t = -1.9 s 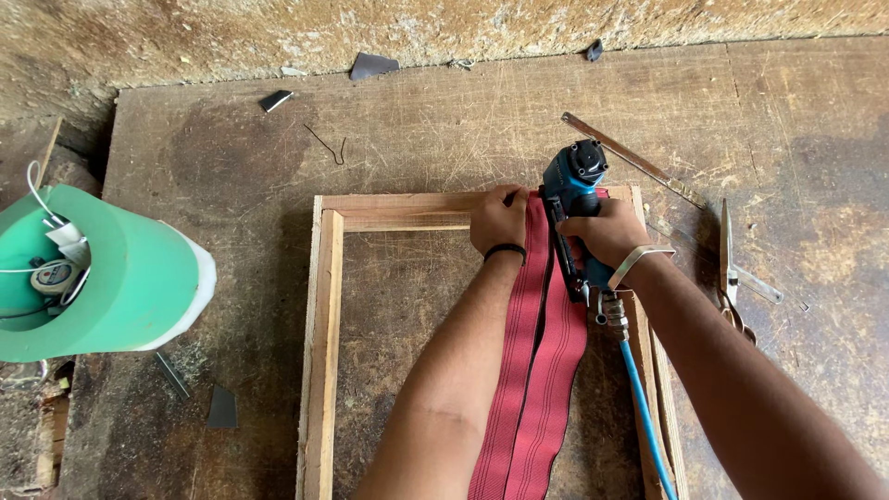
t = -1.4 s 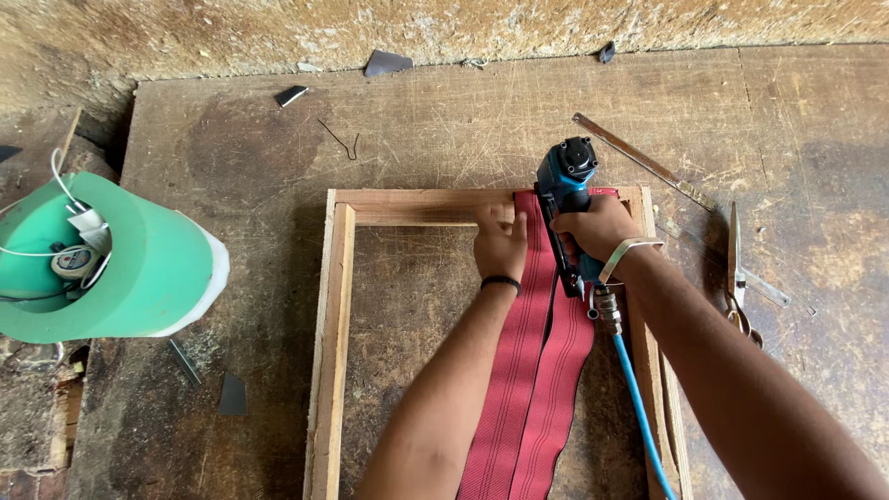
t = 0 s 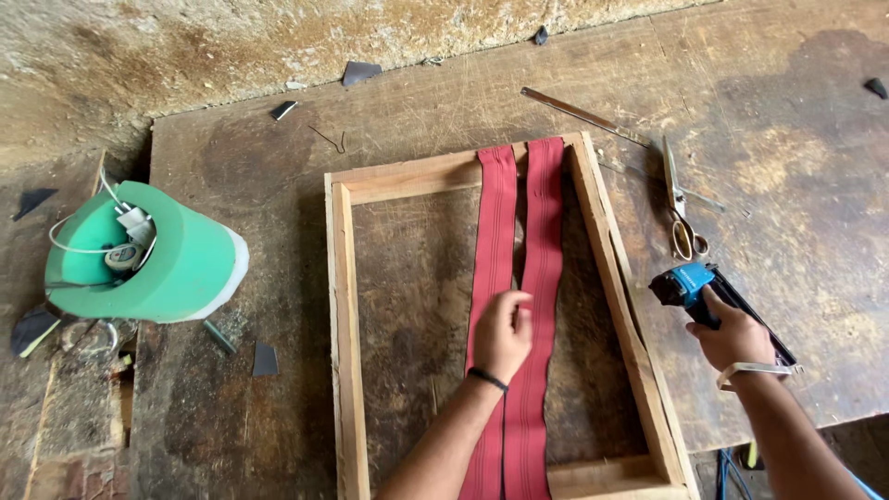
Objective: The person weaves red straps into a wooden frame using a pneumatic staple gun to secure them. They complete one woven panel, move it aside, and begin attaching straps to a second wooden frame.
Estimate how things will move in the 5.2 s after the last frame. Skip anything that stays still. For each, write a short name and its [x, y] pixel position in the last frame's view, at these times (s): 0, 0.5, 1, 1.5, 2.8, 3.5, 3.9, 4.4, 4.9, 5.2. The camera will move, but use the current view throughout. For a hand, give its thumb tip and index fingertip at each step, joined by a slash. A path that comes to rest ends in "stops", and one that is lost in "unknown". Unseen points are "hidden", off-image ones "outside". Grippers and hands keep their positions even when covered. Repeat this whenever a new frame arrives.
blue pneumatic staple gun: [706, 303] [733, 377] [733, 377] [733, 377] [733, 377] [733, 377] [733, 377] [733, 377] [733, 377] [725, 360]
red webbing strap: [539, 312] [542, 319] [556, 313] [579, 317] [579, 313] [586, 320] [592, 333] [575, 331] [572, 305] [562, 314]
left hand: [529, 315]/[519, 292] [575, 332]/[549, 328] [596, 364]/[611, 377] [638, 499]/outside outside outside outside outside outside outside
right hand: [688, 326]/[708, 286] outside/[649, 420] outside/[659, 437] [640, 493]/[655, 417] outside/[668, 435] outside/[668, 439] outside/[660, 434] outside/[651, 431] outside/[658, 436] [692, 413]/[707, 368]

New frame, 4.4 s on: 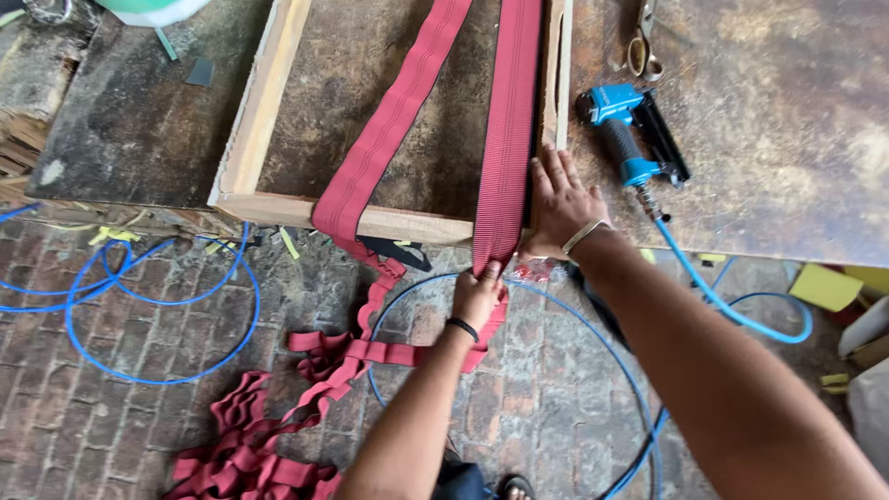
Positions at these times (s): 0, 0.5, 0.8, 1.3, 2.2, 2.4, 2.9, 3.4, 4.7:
blue pneumatic staple gun: [629, 132] [629, 132] [634, 117] [676, 146] [553, 246] [546, 238] [535, 229] [655, 158] [615, 105]
red webbing strap: [510, 111] [518, 76] [513, 83] [538, 74] [536, 86] [536, 88] [541, 88] [509, 58] [505, 34]
red webbing strap: [397, 108] [397, 108] [397, 108] [397, 108] [397, 108] [397, 108] [397, 108] [397, 108] [430, 90]
left hand: [496, 261]/[496, 288] [498, 272]/[502, 282] [497, 288]/[500, 300] [508, 267]/[506, 281] [532, 264]/[526, 284] [534, 263]/[526, 287] [537, 263]/[536, 283] [506, 257]/[504, 262] [444, 119]/[462, 123]
right hand: [519, 266]/[538, 157] [522, 269]/[545, 165] [591, 176]/[621, 145] [652, 178]/[667, 168] [539, 289]/[551, 303] [528, 284]/[539, 292] [524, 279]/[539, 295] [640, 204]/[667, 170] [445, 261]/[468, 174]

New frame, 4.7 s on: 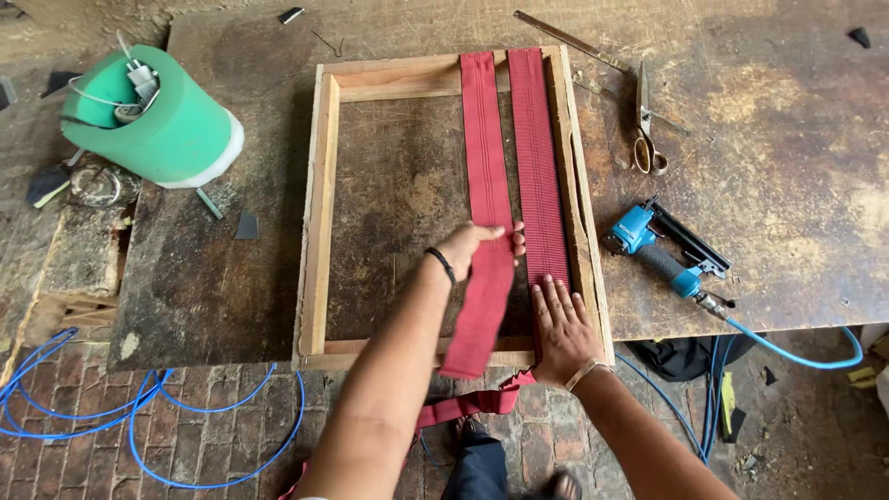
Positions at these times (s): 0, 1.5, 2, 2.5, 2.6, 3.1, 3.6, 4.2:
blue pneumatic staple gun: [664, 250] [664, 250] [664, 250] [691, 212] [694, 218] [615, 380] [581, 378] [558, 377]
red webbing strap: [489, 208] [500, 191] [499, 182] [506, 177] [509, 176] [529, 204] [541, 212] [548, 214]
left hand: [504, 230]/[520, 230] [513, 349]/[517, 356] [517, 356]/[519, 345] [517, 352]/[516, 345] [518, 349]/[517, 343] [534, 354]/[535, 351] [544, 356]/[547, 357] [550, 366]/[552, 365]
right hand: [530, 363]/[537, 281] [541, 339]/[547, 249] [590, 327]/[593, 257] [679, 255]/[715, 198] [683, 254]/[720, 202] [602, 411]/[613, 411] [569, 406]/[580, 411] [546, 408]/[552, 407]

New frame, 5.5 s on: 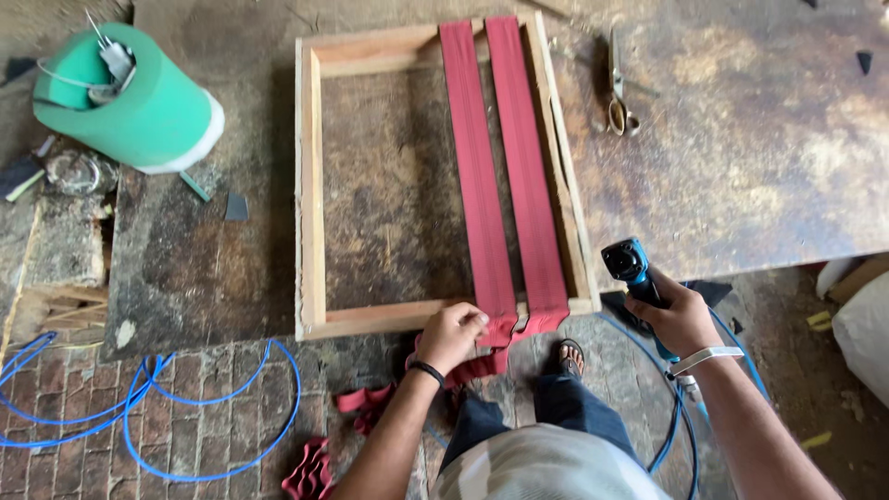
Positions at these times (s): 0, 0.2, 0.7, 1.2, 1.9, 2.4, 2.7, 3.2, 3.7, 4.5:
blue pneumatic staple gun: [639, 282] [669, 239] [666, 202] stops
large brass-handled scissors: [617, 86] [617, 86] [617, 86] [654, 106] [598, 278] [649, 320] [664, 314] [609, 328] [599, 338] [598, 322]
left hand: [484, 317]/[483, 319] [551, 273]/[530, 239] [557, 242]/[521, 207] [560, 265]/[521, 245] [546, 334]/[525, 307] [529, 334]/[492, 328] [544, 338]/[513, 334] [548, 349]/[533, 361] [548, 349]/[529, 359] [499, 357]/[482, 358]
right hand: [628, 304]/[640, 270] [660, 262]/[674, 223] [633, 160]/[640, 145] [623, 154]/[625, 151] [623, 305]/[604, 288] [673, 343]/[669, 344] [698, 327]/[688, 320] [631, 335]/[634, 334] [622, 349]/[625, 339] [621, 326]/[629, 327]

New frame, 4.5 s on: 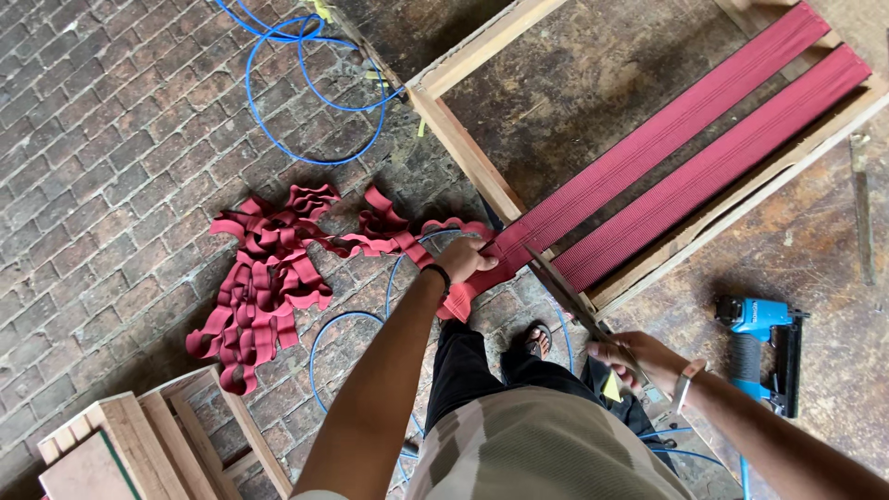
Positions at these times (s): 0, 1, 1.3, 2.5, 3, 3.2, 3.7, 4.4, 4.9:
large brass-handled scissors: [586, 317] [553, 273] [542, 272] [705, 164] [700, 145] [725, 151] stops
long red webbing strap: hidden hidden hidden outside outside outside outside [463, 97] [569, 149]
left hand: [496, 263]/[486, 254] [481, 260]/[473, 256] [478, 261]/[470, 251] outside outside outside outside [408, 228]/[427, 186] [422, 189]/[428, 174]
right hand: [594, 348]/[597, 360] [554, 303]/[565, 315] [543, 299]/[552, 312] [663, 185]/[683, 194] [624, 148]/[660, 137] [570, 92]/[591, 82] outside outside [791, 13]/[828, 51]

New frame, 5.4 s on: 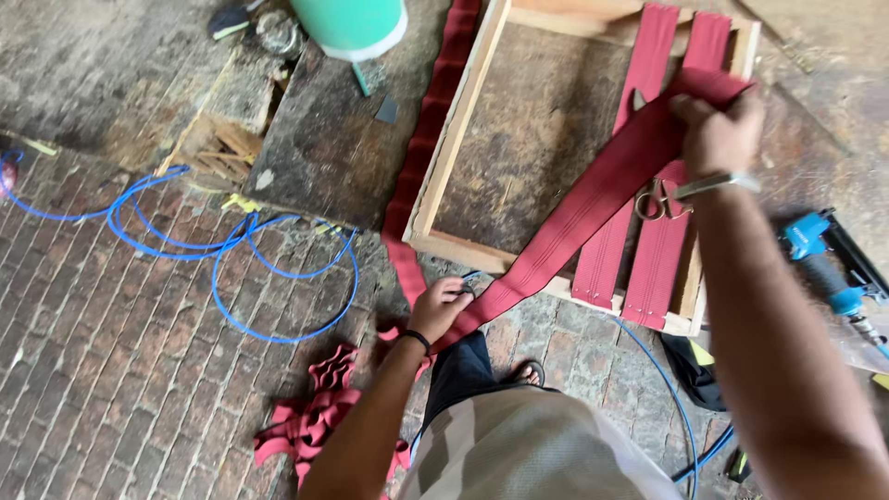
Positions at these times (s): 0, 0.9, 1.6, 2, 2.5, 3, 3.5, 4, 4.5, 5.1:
blue pneumatic staple gun: [831, 261] [831, 261] [799, 245] [775, 84] [704, 3] outside outside outside outside [711, 18]
long red webbing strap: [597, 194] [619, 170] [603, 153] [611, 99] [591, 88] [587, 76] [591, 80] [591, 86] [584, 93] [584, 93]
long red webbing strap: [433, 111] [433, 111] [433, 111] [433, 111] [433, 111] [433, 111] [433, 111] [433, 111] [433, 111] [448, 68]
left hand: [471, 298]/[464, 284] [662, 80]/[668, 71] [646, 79]/[648, 59] outside outside outside outside outside [607, 2]/[595, 1] [448, 54]/[426, 31]
right hand: [680, 102]/[700, 79] [650, 123]/[650, 112] [777, 245]/[825, 228] [768, 74]/[808, 52] outside outside outside outside outside [664, 26]/outside

